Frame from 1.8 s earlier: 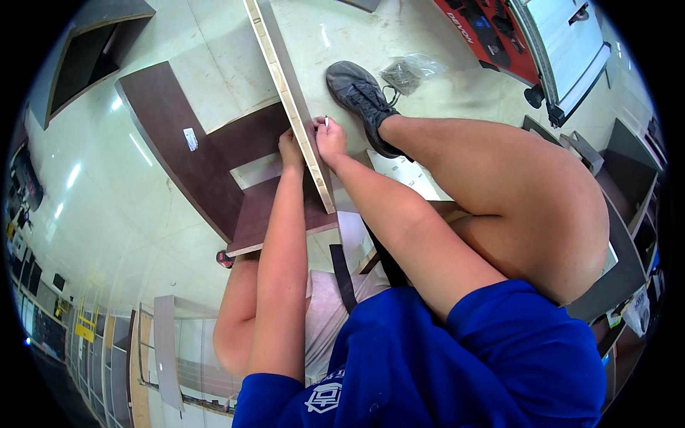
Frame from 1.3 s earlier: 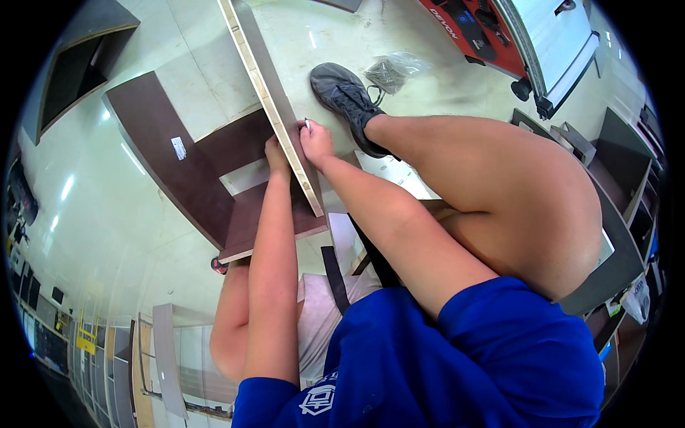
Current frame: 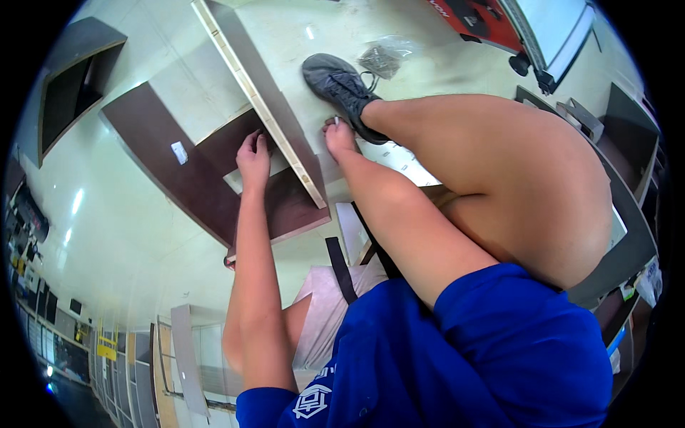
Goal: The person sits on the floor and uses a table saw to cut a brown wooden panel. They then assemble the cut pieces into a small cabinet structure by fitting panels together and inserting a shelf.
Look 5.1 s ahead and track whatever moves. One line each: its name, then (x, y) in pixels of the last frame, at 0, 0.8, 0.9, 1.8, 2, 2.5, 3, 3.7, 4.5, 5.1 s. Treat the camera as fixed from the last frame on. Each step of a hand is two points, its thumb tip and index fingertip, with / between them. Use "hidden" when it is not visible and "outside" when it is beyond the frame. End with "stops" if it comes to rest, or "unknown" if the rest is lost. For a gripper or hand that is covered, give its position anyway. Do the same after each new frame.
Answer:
small white marking pen: (337, 122) (356, 110) (349, 99) hidden hidden hidden hidden hidden hidden hidden
left hand: (260, 135)/(261, 131) (191, 198)/(197, 196) (193, 182)/(196, 177) (224, 160)/(224, 150) (223, 163)/(222, 152) (222, 164)/(222, 153) (207, 144)/(212, 137) stops
right hand: (329, 125)/(327, 124) (348, 98)/(349, 104) (339, 85)/(340, 99) (234, 141)/(237, 140) (234, 139)/(237, 136) (230, 137)/(231, 133) (225, 137)/(226, 132) (217, 147)/(221, 141) (224, 147)/(226, 147) (225, 147)/(225, 147)

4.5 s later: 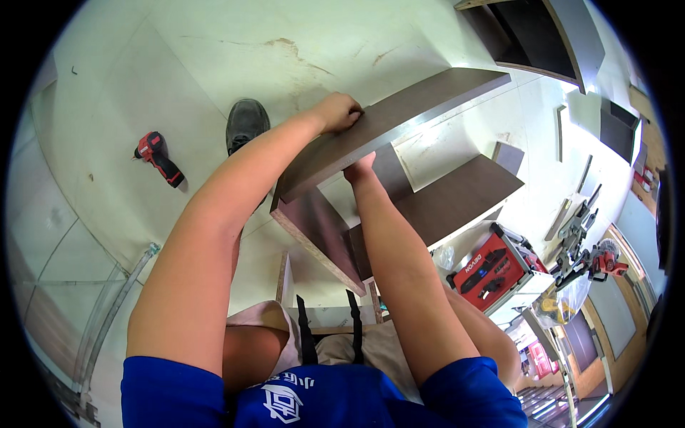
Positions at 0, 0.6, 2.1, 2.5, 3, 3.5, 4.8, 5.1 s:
left hand: (356, 115)/(360, 112) (356, 115)/(359, 113) (317, 132)/(317, 145) (319, 130)/(317, 145) (313, 132)/(308, 134) (332, 125)/(336, 122) (362, 113)/(371, 106) (361, 113)/(370, 107)
right hand: (351, 133)/(350, 134) (350, 133)/(349, 134) (326, 147)/(325, 150) (325, 145)/(326, 151) (326, 145)/(325, 151) (330, 148)/(330, 147) (371, 124)/(365, 121) (369, 123)/(366, 125)

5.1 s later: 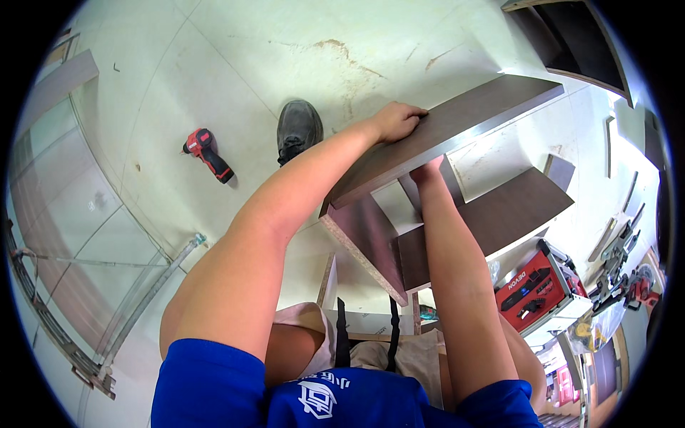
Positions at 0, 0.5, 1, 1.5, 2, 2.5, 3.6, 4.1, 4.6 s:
small white marking pen: hidden (431, 143) (431, 143) (422, 146) (413, 150) (404, 153) (404, 149) (404, 149) (425, 150)
left hand: (416, 119)/(425, 113) (411, 116)/(418, 108) (391, 133)/(391, 120) (387, 114)/(388, 120) (381, 130)/(383, 131) (359, 140)/(367, 139) (361, 135)/(370, 134) (361, 134)/(370, 134) (353, 119)/(358, 113)
right hand: (424, 129)/(420, 130) (417, 127)/(411, 133) (414, 129)/(408, 135) (406, 140)/(404, 142) (394, 144)/(393, 146) (381, 148)/(381, 150) (380, 144)/(379, 146) (380, 143)/(379, 146) (428, 149)/(415, 161)

